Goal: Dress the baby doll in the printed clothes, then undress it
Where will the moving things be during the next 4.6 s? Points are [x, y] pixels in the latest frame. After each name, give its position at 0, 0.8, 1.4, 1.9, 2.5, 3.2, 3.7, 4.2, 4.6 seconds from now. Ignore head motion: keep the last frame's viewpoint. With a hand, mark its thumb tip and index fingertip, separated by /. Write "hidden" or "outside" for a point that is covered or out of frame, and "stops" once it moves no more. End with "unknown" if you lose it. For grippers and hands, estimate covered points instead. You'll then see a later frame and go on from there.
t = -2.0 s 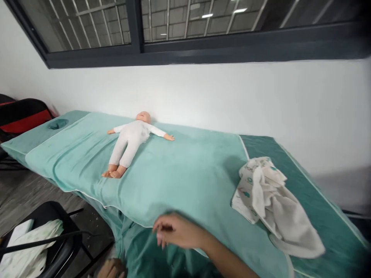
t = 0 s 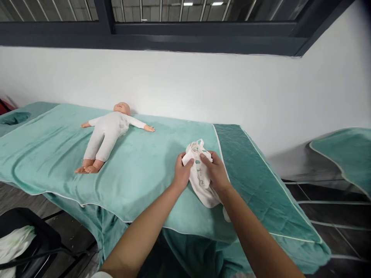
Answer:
white baby shirt with printed sleeves: [206, 188] [164, 175] [172, 173] [172, 174] [160, 169] [173, 167] [186, 183] [185, 170] [182, 177]
printed baby pants: [197, 157] [175, 165] [226, 166] [232, 191] [263, 193] stops
left hand: [192, 158]/[188, 154] [153, 149]/[156, 147] [148, 149]/[151, 147] [155, 152]/[154, 149] [142, 137]/[145, 135] [145, 150]/[143, 153] [181, 179]/[172, 182] [163, 152]/[160, 154] [142, 146]/[139, 144]
right hand: [201, 154]/[201, 155] [165, 160]/[169, 146] [225, 157]/[230, 147] [219, 173]/[217, 161] [170, 139]/[172, 141] [207, 153]/[197, 153] [220, 177]/[214, 175] [227, 162]/[220, 155] [230, 155]/[222, 148]

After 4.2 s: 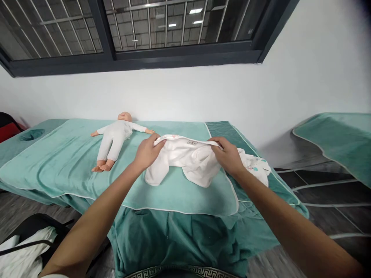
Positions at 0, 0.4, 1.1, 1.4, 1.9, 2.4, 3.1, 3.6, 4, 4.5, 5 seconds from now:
white baby shirt with printed sleeves: [183, 155] [180, 160] [177, 162] [175, 161] [175, 151] [175, 152] [174, 150] stops
left hand: [164, 141]/[162, 143] [148, 138]/[146, 138] [170, 150]/[170, 148] [165, 147]/[161, 140] [167, 140]/[161, 135] [167, 140]/[160, 137] [169, 155]/[165, 150] [162, 168]/[161, 170] [144, 151]/[140, 146] [142, 146]/[142, 143] [140, 148]/[136, 142]
right hand: [214, 145]/[209, 142] [215, 140]/[209, 136] [175, 150]/[177, 145] [177, 148]/[183, 142] [177, 141]/[181, 135] [176, 141]/[182, 136] [176, 157]/[178, 149] [186, 180]/[184, 170] [170, 160]/[170, 153] [164, 143]/[169, 137] [169, 143]/[174, 137]

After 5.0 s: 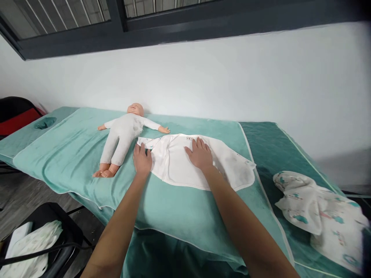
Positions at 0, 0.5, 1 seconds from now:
right hand: [186, 147]/[193, 140] [207, 157]/[204, 152] [249, 152]/[254, 158]

